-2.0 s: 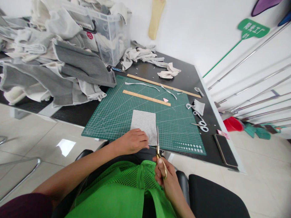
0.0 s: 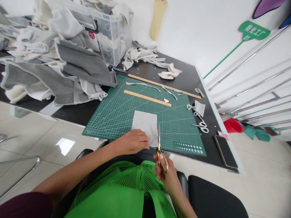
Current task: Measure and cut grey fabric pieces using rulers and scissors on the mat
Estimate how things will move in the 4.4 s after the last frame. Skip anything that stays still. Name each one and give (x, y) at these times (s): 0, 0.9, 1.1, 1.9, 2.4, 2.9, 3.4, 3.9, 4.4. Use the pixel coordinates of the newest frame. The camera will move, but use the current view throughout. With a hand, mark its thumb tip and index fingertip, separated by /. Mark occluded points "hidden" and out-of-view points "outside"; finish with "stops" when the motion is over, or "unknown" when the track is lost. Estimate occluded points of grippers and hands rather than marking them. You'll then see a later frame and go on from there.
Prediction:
left hand: (150, 149)/(145, 147) (150, 149)/(146, 147) (150, 152)/(146, 147) (145, 133)/(143, 120) (145, 135)/(145, 122) (146, 137)/(146, 123) (147, 138)/(146, 123) (147, 136)/(146, 124) (147, 141)/(147, 135)
right hand: (160, 154)/(155, 160) (158, 155)/(156, 162) (160, 155)/(156, 162) (160, 156)/(154, 159) (161, 157)/(155, 161) (162, 156)/(155, 161) (158, 159)/(156, 167) (158, 163)/(153, 165) (158, 163)/(153, 165)

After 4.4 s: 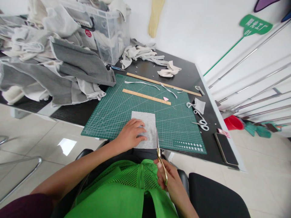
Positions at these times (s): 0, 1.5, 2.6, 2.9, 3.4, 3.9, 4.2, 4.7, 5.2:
left hand: (147, 139)/(147, 134) (150, 138)/(146, 139) (149, 139)/(147, 140) stops
right hand: (158, 161)/(153, 164) (158, 162)/(153, 166) (159, 161)/(152, 166) (159, 162)/(152, 165) (158, 162)/(151, 165) (157, 163)/(152, 168) (157, 163)/(152, 167) (157, 164)/(153, 169) (157, 164)/(152, 170)

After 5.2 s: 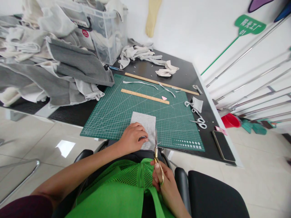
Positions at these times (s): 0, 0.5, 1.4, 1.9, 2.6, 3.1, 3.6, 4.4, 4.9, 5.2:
gold-handled scissors: (156, 156) (156, 156) (156, 156) (156, 150) (158, 149) (157, 151) stops
left hand: (148, 139)/(148, 138) (149, 139)/(148, 140) (149, 139)/(148, 140) (148, 139)/(148, 140) (149, 139)/(149, 140) (146, 134)/(148, 126) (144, 134)/(145, 127) stops
right hand: (156, 163)/(152, 168) (156, 163)/(150, 167) (156, 164)/(150, 166) (158, 155)/(152, 160) (157, 155)/(156, 163) (157, 156)/(153, 163) (157, 156)/(152, 163) (156, 156)/(154, 162) (156, 157)/(153, 163) (156, 157)/(151, 161)

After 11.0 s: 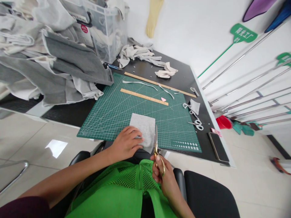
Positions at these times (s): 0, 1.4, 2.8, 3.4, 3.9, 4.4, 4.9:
right hand: (157, 156)/(152, 161) (158, 157)/(153, 163) (158, 155)/(153, 160) (159, 155)/(153, 159) (158, 155)/(153, 160) (158, 156)/(153, 161) (158, 157)/(156, 167)

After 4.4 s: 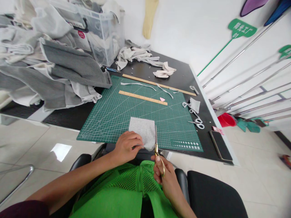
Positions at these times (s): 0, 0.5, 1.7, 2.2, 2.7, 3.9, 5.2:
left hand: (143, 144)/(143, 146) (143, 145)/(142, 147) (143, 146)/(142, 148) (143, 145)/(142, 148) (142, 146)/(142, 147) (143, 146)/(142, 147) (147, 157)/(144, 133)
right hand: (157, 157)/(153, 162) (156, 158)/(155, 167) (156, 159)/(153, 168) (157, 158)/(153, 162) (156, 152)/(153, 158) (157, 154)/(152, 159) (156, 156)/(151, 160)

